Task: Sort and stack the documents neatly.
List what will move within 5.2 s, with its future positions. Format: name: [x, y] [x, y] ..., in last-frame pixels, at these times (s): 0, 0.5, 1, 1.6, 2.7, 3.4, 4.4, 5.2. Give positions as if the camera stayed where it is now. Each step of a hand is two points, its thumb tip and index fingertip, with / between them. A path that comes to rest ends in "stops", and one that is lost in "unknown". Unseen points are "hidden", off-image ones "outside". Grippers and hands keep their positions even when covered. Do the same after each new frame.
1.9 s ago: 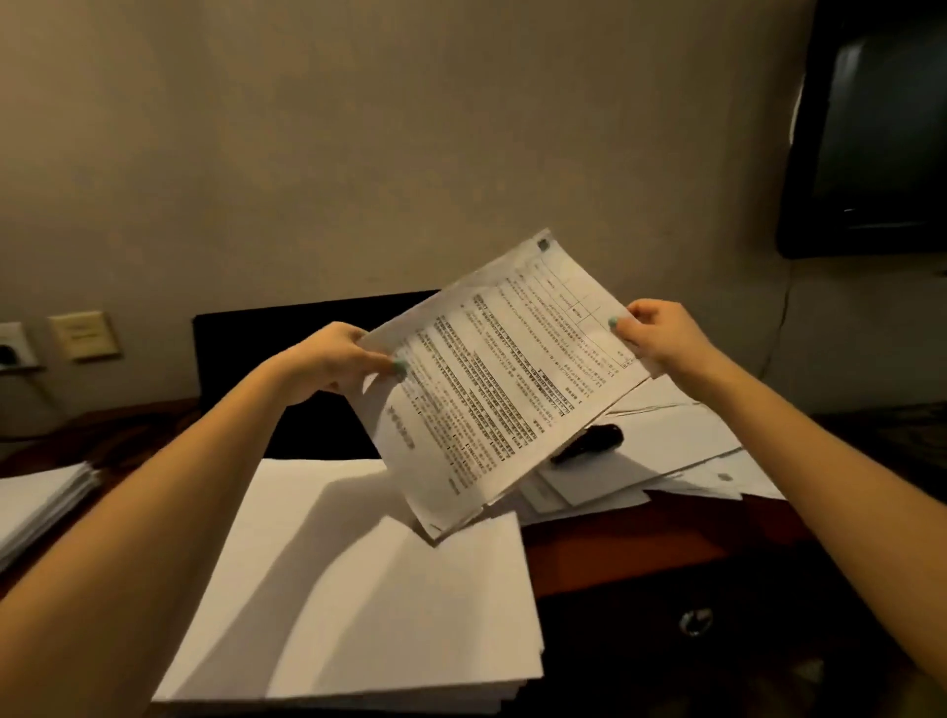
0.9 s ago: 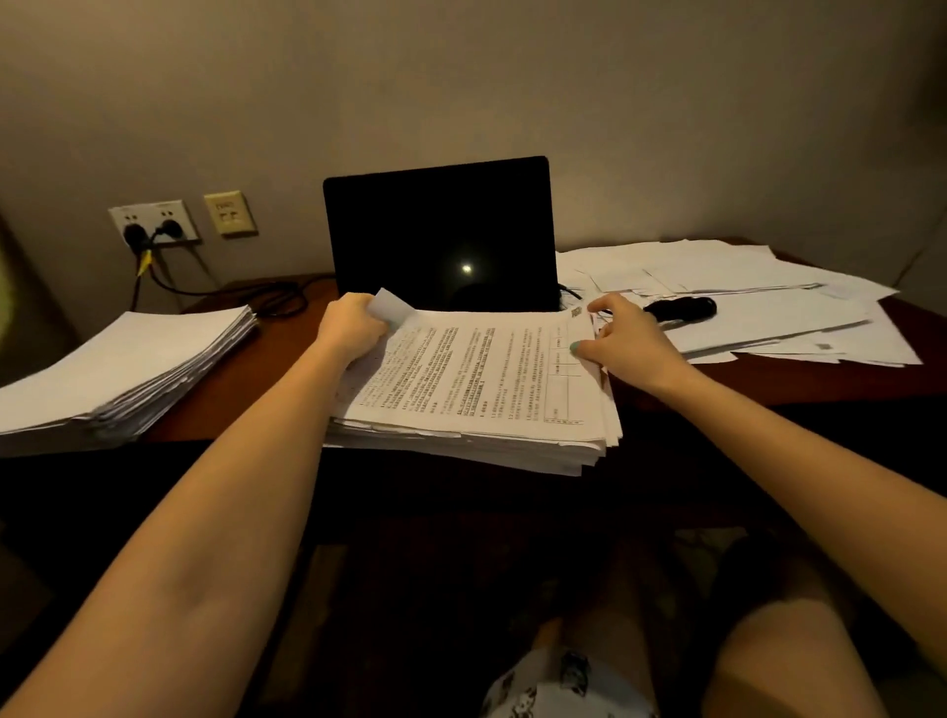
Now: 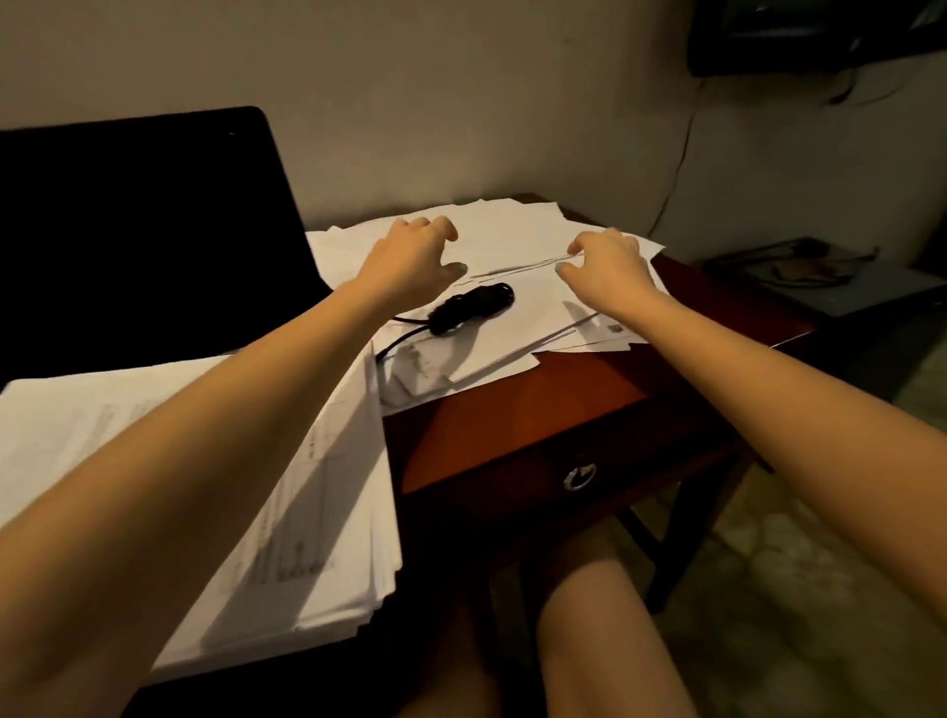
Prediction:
white paper bundle with yellow tab: [503, 240] [503, 240] [503, 240] [509, 218] [456, 229] [482, 211] [496, 109] [513, 125]
left hand: [462, 262]/[449, 233] [459, 263]/[437, 256] [453, 264]/[411, 270] [450, 270]/[438, 271] [420, 236]/[403, 248] [449, 244]/[445, 233] [434, 131]/[416, 114] [466, 191]/[461, 177]
right hand: [563, 258]/[573, 246] [548, 248]/[575, 241] [543, 244]/[585, 246] [588, 228]/[588, 224] [528, 246]/[550, 237] [535, 227]/[542, 224] [566, 133]/[569, 126] [561, 132]/[590, 121]

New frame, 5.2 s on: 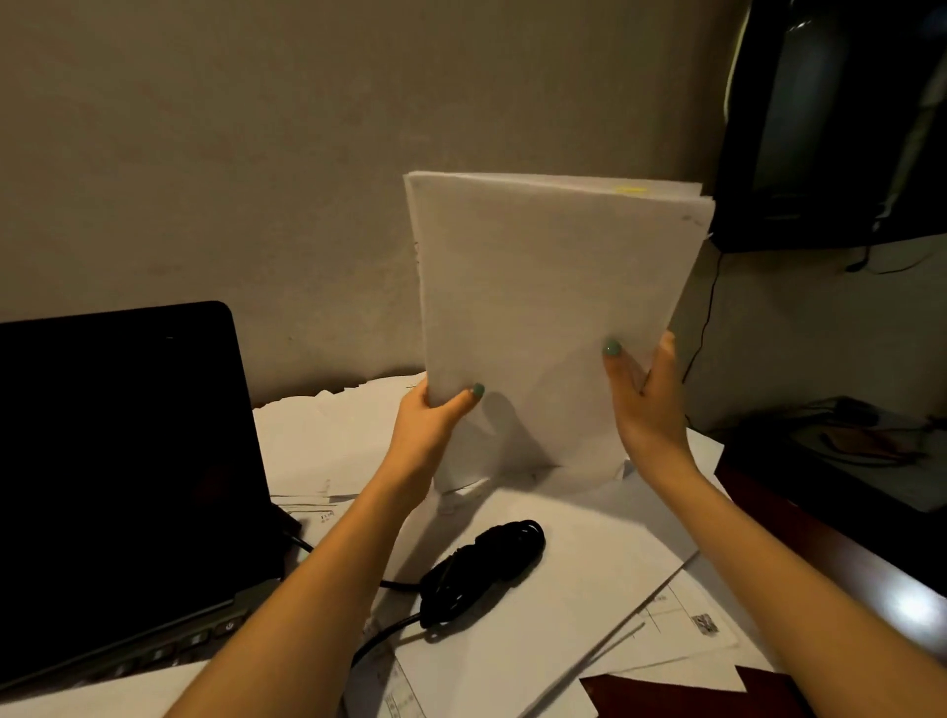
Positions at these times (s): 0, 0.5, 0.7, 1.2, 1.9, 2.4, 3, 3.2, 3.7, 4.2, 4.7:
white paper bundle with yellow tab: [545, 326] [529, 328] [506, 320] [553, 340] [342, 487] outside outside stops
paper bundle with handwritten sign: hidden hidden hidden hidden hidden [436, 436] [436, 436] [436, 436] [436, 436] [460, 425] [476, 423]
left hand: [480, 389]/[475, 373] [486, 409]/[482, 412] [481, 398]/[474, 406] [499, 384]/[492, 376] outside unknown
right hand: [606, 338]/[634, 316] [589, 389]/[590, 389] [590, 399]/[588, 396] [661, 398]/[660, 386] [561, 477]/[542, 465] outside [528, 554]/[536, 546] [611, 493]/[606, 495] [543, 441]/[561, 453] [558, 425]/[557, 424] [550, 434]/[545, 429]

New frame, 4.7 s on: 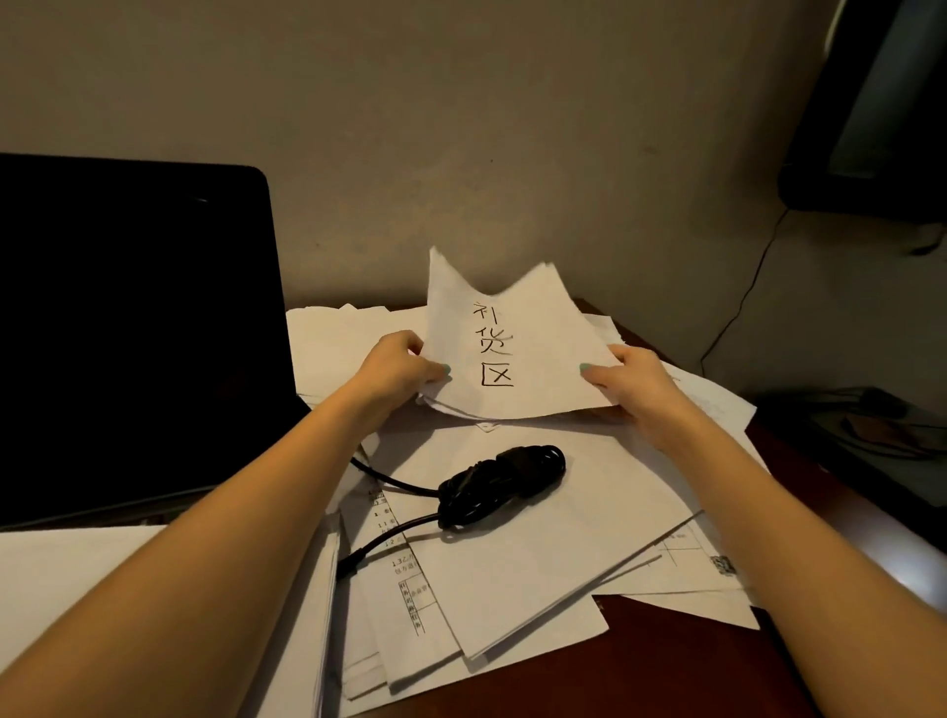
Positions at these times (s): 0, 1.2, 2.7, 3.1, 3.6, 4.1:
paper bundle with handwritten sign: [506, 348] [405, 317] [499, 331] [489, 352] [525, 369] [564, 263]
left hand: [447, 371]/[434, 366] [365, 357]/[349, 344] [406, 355]/[405, 358] [466, 344]/[464, 311] [453, 369]/[445, 369] [486, 301]/[482, 269]
right hand: [581, 370]/[576, 364] [557, 355]/[572, 342] [635, 373]/[637, 379] [596, 355]/[596, 390] [592, 380]/[594, 380] [652, 302]/[650, 291]

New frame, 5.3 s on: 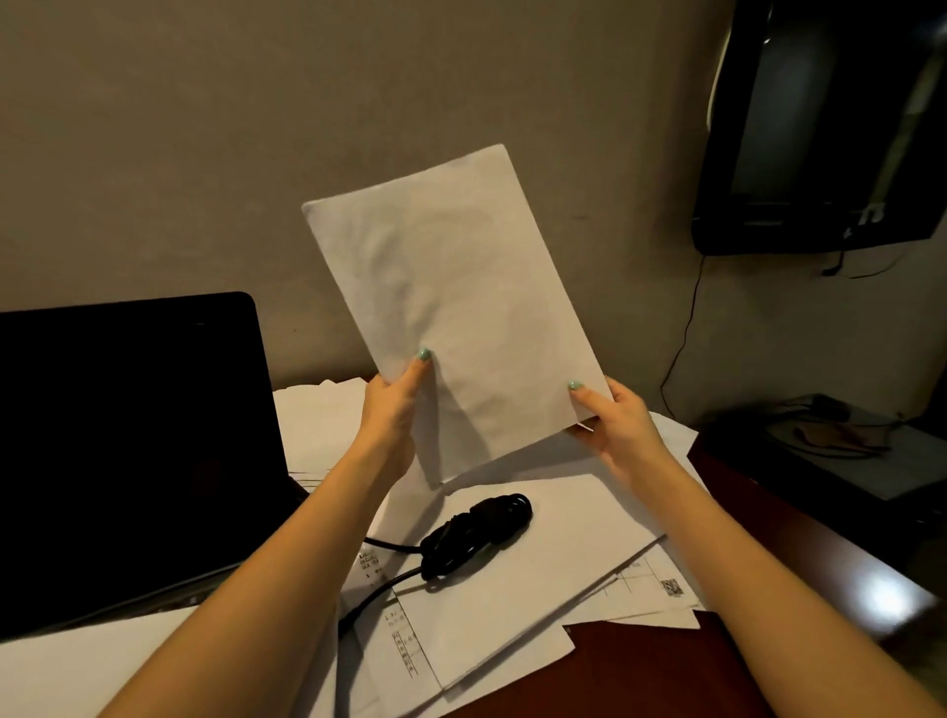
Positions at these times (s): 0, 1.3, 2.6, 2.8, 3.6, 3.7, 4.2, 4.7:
paper bundle with handwritten sign: [459, 311] [108, 676] [57, 685] stops
white stapled paper bundle: [518, 570] [518, 570] [518, 570] [518, 570] [502, 495] [497, 470] [486, 423] [485, 402]
right hand: [568, 384]/[566, 374] [273, 608]/[293, 586] [601, 475]/[651, 459] [596, 471]/[643, 477] [623, 458]/[621, 437] [609, 441]/[605, 427] [580, 374]/[584, 392] [542, 384]/[539, 375]

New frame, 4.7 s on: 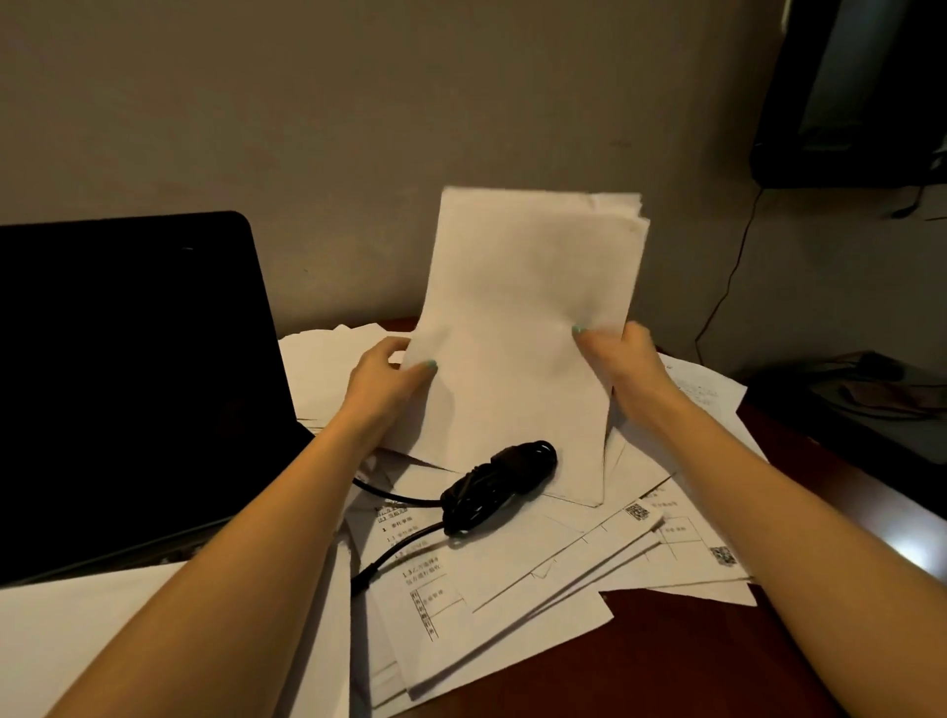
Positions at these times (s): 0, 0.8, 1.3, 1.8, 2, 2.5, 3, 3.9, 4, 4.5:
white stapled paper bundle: [518, 340] [515, 212] [510, 267] [518, 249] [535, 215] [522, 249] [490, 251] [505, 204] [455, 246] [143, 545]
left hand: [432, 359]/[423, 348] [441, 284]/[422, 224] [447, 325]/[451, 330] [453, 272]/[450, 226] [460, 252]/[442, 179] [449, 283]/[420, 222] [449, 344]/[447, 345] [333, 250]/[331, 249] [185, 271]/[171, 259] unknown
right hand: [575, 328]/[572, 319] [590, 274]/[594, 269] [588, 295]/[589, 280] [588, 288]/[591, 273] [585, 284]/[576, 290] [593, 277]/[597, 278] [542, 349]/[539, 342] [733, 246]/[734, 259] [701, 281]/[691, 280] [351, 528]/[372, 487]

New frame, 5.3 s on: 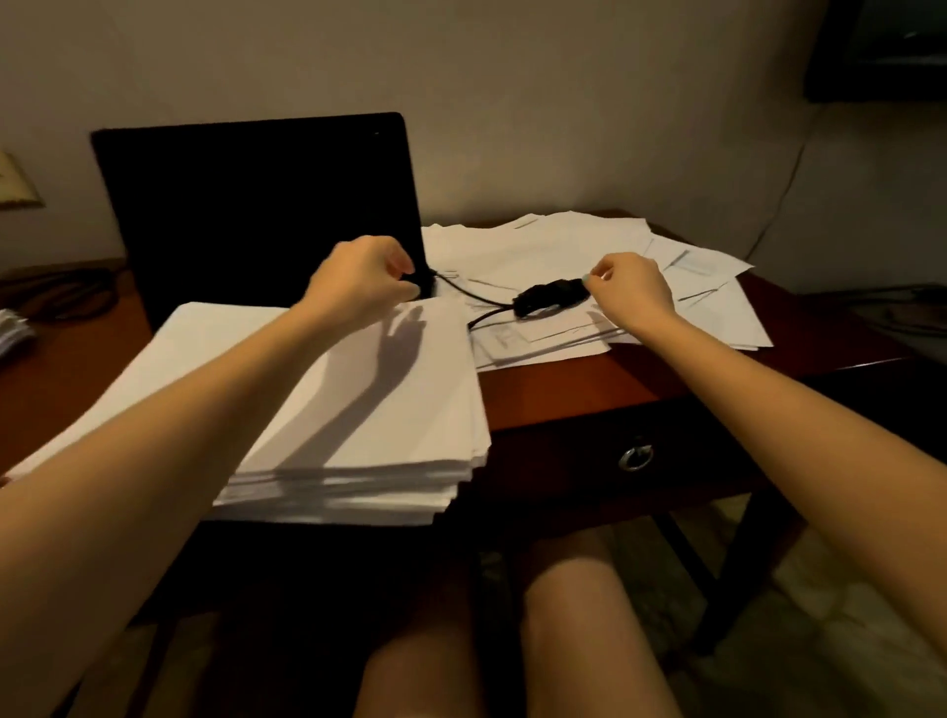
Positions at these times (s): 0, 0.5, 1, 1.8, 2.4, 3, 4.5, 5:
blank white paper bundle: [547, 259] [547, 259] [580, 187] [570, 105] [577, 103] [549, 133] [327, 344] [302, 377]
left hand: [413, 281]/[409, 265] [516, 258]/[481, 249] [522, 264]/[501, 257] [514, 186]/[495, 159] [527, 135]/[529, 123] [511, 183]/[514, 183] [139, 368]/[133, 394] [186, 323]/[167, 310]
right hand: [588, 271]/[590, 276] [645, 253]/[661, 246] [623, 239]/[641, 201] [633, 185]/[629, 184] [652, 163]/[678, 139] [601, 229]/[598, 231] [457, 284]/[462, 279] [470, 293]/[485, 262]

